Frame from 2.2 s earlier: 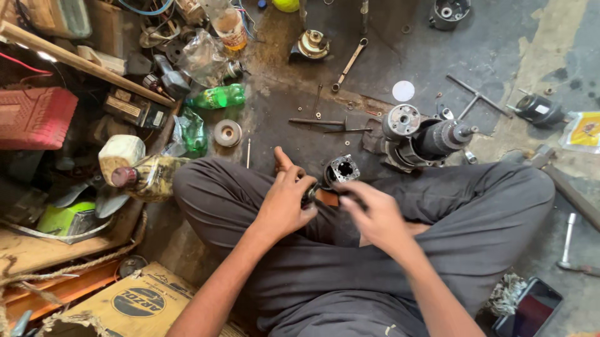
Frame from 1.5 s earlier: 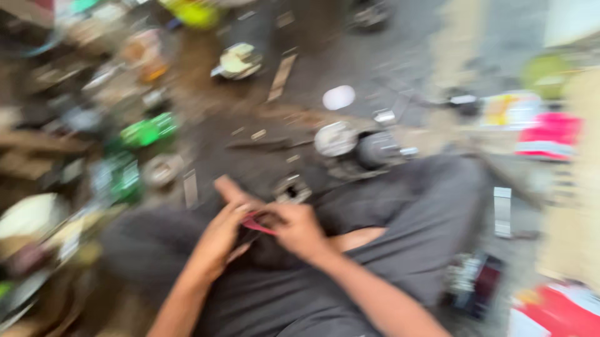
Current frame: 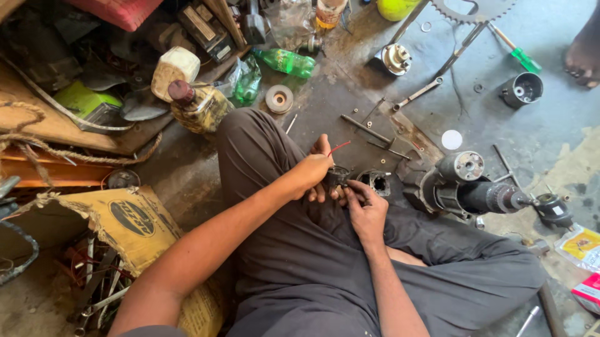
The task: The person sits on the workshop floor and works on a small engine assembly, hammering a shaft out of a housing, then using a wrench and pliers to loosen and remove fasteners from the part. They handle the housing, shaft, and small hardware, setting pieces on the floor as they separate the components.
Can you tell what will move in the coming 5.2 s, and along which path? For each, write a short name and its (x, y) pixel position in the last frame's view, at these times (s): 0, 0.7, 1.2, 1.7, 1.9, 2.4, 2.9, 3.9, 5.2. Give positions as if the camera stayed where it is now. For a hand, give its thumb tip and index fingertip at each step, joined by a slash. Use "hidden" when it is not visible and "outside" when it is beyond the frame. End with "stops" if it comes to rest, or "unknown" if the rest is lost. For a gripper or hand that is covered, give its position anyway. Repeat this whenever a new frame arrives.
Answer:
pink-handled pliers: hidden hidden hidden (498, 61) (498, 61) (507, 172) (360, 232) (371, 239) (352, 221)
left hand: (334, 157)/(339, 175) (333, 155)/(334, 166) (329, 158)/(331, 164) (349, 182)/(336, 161) (347, 186)/(337, 165) (343, 183)/(338, 181) (341, 185)/(335, 188) (345, 184)/(334, 183) (349, 185)/(338, 188)
right hand: (346, 185)/(347, 177) (348, 233)/(347, 222) (312, 183)/(317, 158) outside (536, 206)/(544, 183) (458, 233)/(507, 190) (354, 282)/(336, 253) (358, 278)/(352, 249) (352, 255)/(340, 223)

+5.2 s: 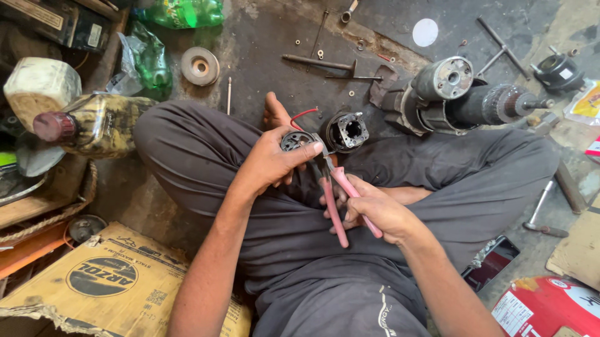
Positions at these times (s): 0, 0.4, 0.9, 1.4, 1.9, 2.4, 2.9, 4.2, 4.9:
black round cap with red wire: (296, 142) (298, 143) (303, 149) (307, 170) (256, 85) (256, 22) (244, 27) stops
black cylindrical housing with silver brush plate: (346, 131) (346, 131) (346, 131) (346, 131) (346, 131) (346, 131) (352, 134) outside outside
pink-handled pliers: (336, 183) (331, 183) (326, 190) (325, 182) (323, 205) (375, 260) (381, 250) stops
left hand: (318, 146)/(309, 151) (319, 147)/(310, 144) (321, 162)/(311, 144) (309, 179)/(318, 155) (270, 98)/(266, 67) (271, 33)/outside (352, 154)/(360, 99) (418, 18)/outside (263, 104)/(249, 66)
right hand: (349, 213)/(327, 180) (345, 219)/(325, 179) (318, 203)/(312, 206) (314, 194)/(319, 209) (329, 242)/(312, 224) (402, 293)/(391, 270) (388, 225)/(394, 199) (425, 214)/(418, 208) (425, 159)/(487, 131)

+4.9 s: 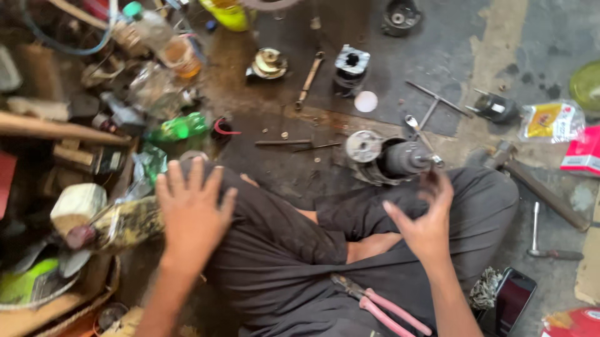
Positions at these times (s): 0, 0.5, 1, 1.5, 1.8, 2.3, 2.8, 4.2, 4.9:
starter motor assembly with shaft: (384, 157) (383, 173) (365, 168) (386, 160) (387, 170) (394, 170) (386, 161) (389, 169) (389, 161)
open-end steel wrench: (495, 196) (495, 196) (495, 196) (495, 196) (496, 203) (539, 235) (407, 184) (399, 194) (403, 203)
left hand: (232, 190)/(215, 165) (369, 216)/(388, 188) (344, 185)/(370, 173) (366, 174)/(379, 132) (376, 184)/(378, 149) (392, 188)/(399, 152) (387, 175)/(392, 142) (394, 181)/(405, 173) (390, 177)/(397, 168)
right hand: (389, 206)/(435, 172) (378, 181)/(385, 139) (532, 221)/(531, 214) (499, 237)/(490, 215) (489, 236)/(478, 217) (552, 245)/(561, 229) (422, 213)/(416, 196) (380, 207)/(431, 184) (418, 228)/(531, 238)

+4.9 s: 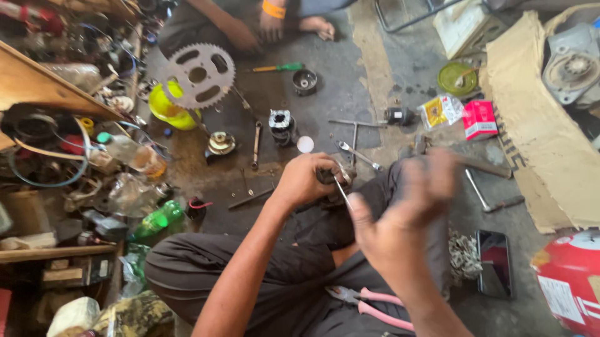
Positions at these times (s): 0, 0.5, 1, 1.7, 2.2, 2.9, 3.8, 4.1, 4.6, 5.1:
open-end steel wrench: (344, 195) (341, 191) (344, 189) (340, 181) (345, 188) (344, 183) hidden hidden (346, 194) (350, 190)
left hand: (337, 187)/(339, 178) (335, 189)/(339, 176) (336, 187)/(345, 175) (335, 191)/(340, 176) (333, 190)/(341, 176) (334, 190)/(341, 175) (335, 191)/(340, 162) (338, 190)/(341, 167) (334, 190)/(341, 177) (333, 191)/(339, 176)
right hand: (355, 204)/(414, 172) (333, 192)/(374, 161) (347, 203)/(351, 192) (349, 188)/(353, 192) (344, 194)/(347, 190) (351, 193)/(356, 193) (346, 168)/(351, 168) (339, 162)/(352, 161) (348, 207)/(352, 203) (354, 199)/(359, 201)

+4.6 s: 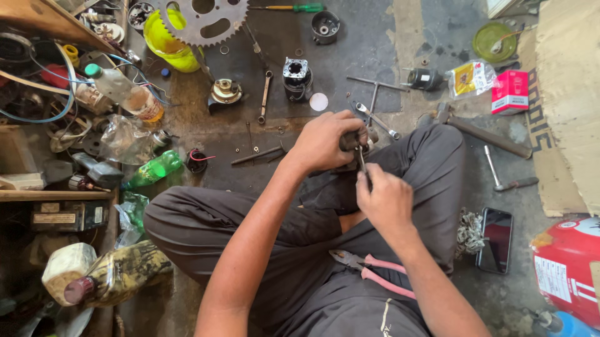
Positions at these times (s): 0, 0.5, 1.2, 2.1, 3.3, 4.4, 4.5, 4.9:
open-end steel wrench: (362, 159) (371, 156) (360, 148) (357, 178) (379, 137) stops
left hand: (350, 155)/(361, 141) (349, 155)/(358, 139) (352, 152)/(358, 139) (350, 154)/(360, 134) (348, 155)/(363, 119) (349, 154)/(364, 112) (349, 155)/(364, 112) (350, 156)/(364, 106)
right hand: (362, 173)/(367, 170) (374, 166)/(378, 168) (362, 163)/(366, 162) (362, 183)/(367, 184) (361, 146)/(355, 141) (363, 136)/(360, 135) (360, 139)/(358, 136) (361, 146)/(359, 142)

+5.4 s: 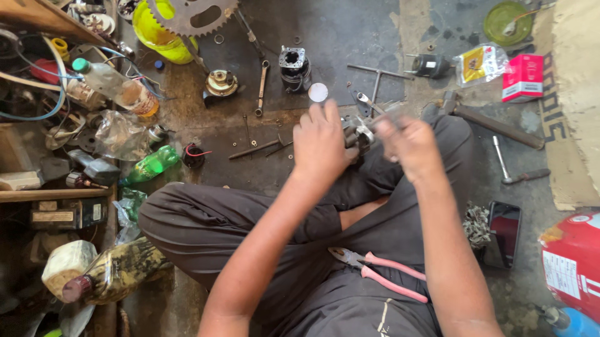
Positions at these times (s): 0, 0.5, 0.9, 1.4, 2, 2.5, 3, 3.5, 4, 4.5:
starter motor assembly with shaft: (352, 137) (350, 146) (352, 143) (355, 144) (355, 145) (353, 147) (352, 149) (353, 143) (357, 146) (359, 146)
open-end steel wrench: (384, 116) (361, 107) (359, 100) (359, 100) (359, 100) (359, 100) (359, 100) (359, 100) (359, 100) hidden
slim steel spanner: hidden hidden (383, 115) (370, 121) (364, 109) (369, 95) (364, 98) (358, 108) (368, 125) (370, 104)
left hand: (351, 150)/(329, 107) (341, 158)/(344, 131) (342, 164)/(346, 130) (345, 163)/(349, 130) (344, 158)/(349, 129) (350, 162)/(349, 131) (345, 161)/(347, 143) (348, 151)/(343, 138) (345, 155)/(349, 134) (349, 157)/(349, 131)
right hand: (378, 121)/(376, 121) (348, 105)/(354, 100) (380, 121)/(372, 108) (382, 122)/(369, 115) (369, 116)/(354, 105) (385, 64)/(370, 92) (377, 69)/(374, 93) (370, 81)/(368, 103) (416, 105)/(395, 119) (378, 62)/(368, 80)

